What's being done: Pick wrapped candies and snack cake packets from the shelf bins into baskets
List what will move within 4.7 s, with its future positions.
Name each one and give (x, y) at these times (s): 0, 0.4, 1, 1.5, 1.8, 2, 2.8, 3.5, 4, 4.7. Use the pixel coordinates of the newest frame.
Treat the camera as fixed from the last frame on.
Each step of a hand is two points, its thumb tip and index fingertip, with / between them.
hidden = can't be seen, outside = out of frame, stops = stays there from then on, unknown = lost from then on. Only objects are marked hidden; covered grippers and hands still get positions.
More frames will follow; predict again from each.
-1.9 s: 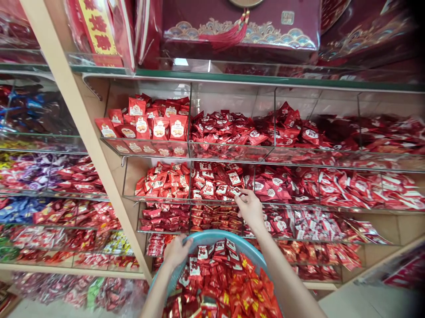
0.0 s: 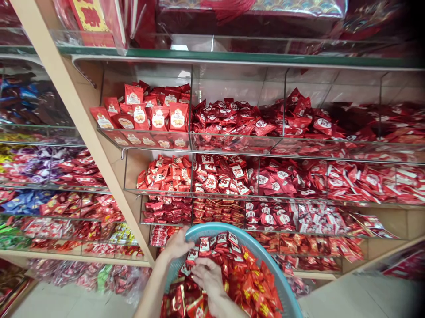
blue plastic basket of candies: (227, 281) (227, 280) (226, 280) (226, 281) (226, 281) (226, 280) (221, 274) (221, 278) (225, 278) (225, 276)
red candy packet with white label: hidden hidden hidden hidden hidden (240, 187) (233, 185) (237, 188) (216, 247) hidden
right hand: (195, 259)/(195, 262) (197, 256)/(200, 261) (219, 253)/(216, 238) (223, 254)/(217, 245) (224, 255)/(217, 250) (225, 256)/(217, 251) (228, 184)/(232, 195) (246, 190)/(243, 198) (214, 237)/(218, 249) (221, 222)/(222, 235)

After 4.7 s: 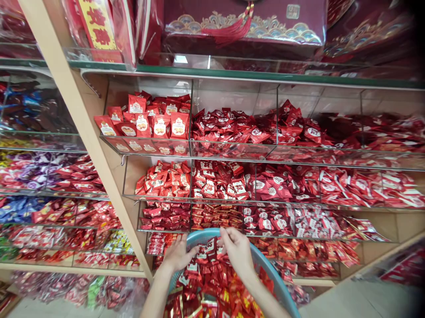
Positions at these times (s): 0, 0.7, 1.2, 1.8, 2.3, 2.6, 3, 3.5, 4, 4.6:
red candy packet with white label: hidden hidden (218, 181) (224, 181) (202, 239) (194, 254) (195, 253) (197, 251) (195, 255) hidden
right hand: (220, 227)/(221, 241) (218, 183)/(217, 188) (217, 177)/(216, 188) (235, 177)/(233, 182) (209, 226)/(211, 233) (198, 240)/(200, 248) (205, 236)/(204, 241) (195, 254)/(194, 247) (196, 256)/(199, 253) (212, 208)/(210, 211)

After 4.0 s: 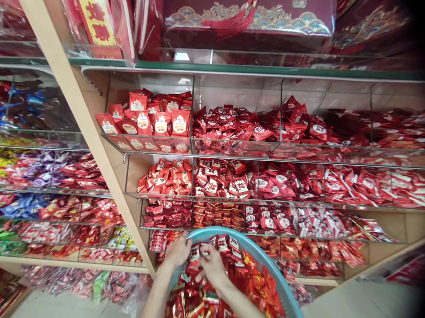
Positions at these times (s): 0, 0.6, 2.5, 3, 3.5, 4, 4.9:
blue plastic basket of candies: (227, 283) (224, 280) (224, 282) (225, 280) (226, 276) (225, 273) (224, 281)
red candy packet with white label: hidden hidden hidden hidden hidden (233, 183) (226, 214)
right hand: (198, 254)/(201, 251) (213, 206)/(212, 209) (206, 233)/(212, 237) (209, 231)/(212, 233) (220, 193)/(222, 199) (234, 176)/(231, 177) (238, 216)/(238, 219)

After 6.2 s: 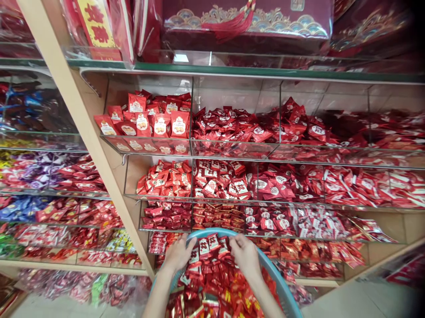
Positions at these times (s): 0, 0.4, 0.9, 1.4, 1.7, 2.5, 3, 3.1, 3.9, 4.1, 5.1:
blue plastic basket of candies: (226, 284) (226, 284) (224, 280) (221, 276) (220, 273) (223, 277) (221, 283) (221, 283) (222, 282) (223, 283) (220, 279)
red candy packet with white label: hidden hidden hidden hidden (224, 179) (230, 185) (227, 230) (226, 232) (224, 241) stops
right hand: (231, 238)/(233, 248) (230, 242)/(229, 242) (234, 232)/(231, 232) (222, 187)/(222, 178) (222, 185)/(222, 174) (234, 174)/(235, 183) (226, 216)/(231, 225) (225, 221)/(231, 229) (222, 233)/(223, 230) (224, 232)/(224, 231) (218, 196)/(216, 192)

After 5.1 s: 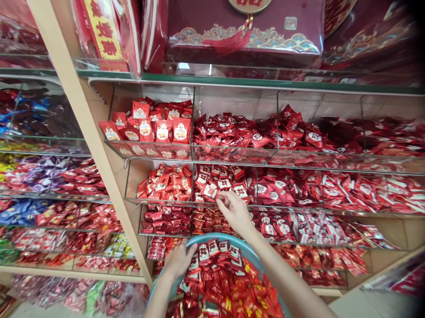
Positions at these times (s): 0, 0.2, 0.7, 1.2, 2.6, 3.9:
red candy packet with white label: (210, 191) (210, 190) (208, 188) (211, 191) (210, 215) hidden
right hand: (218, 200)/(216, 196) (207, 194)/(209, 181) (202, 191)/(207, 180) (215, 189)/(218, 183) (220, 213)/(220, 206) (204, 268)/(196, 257)

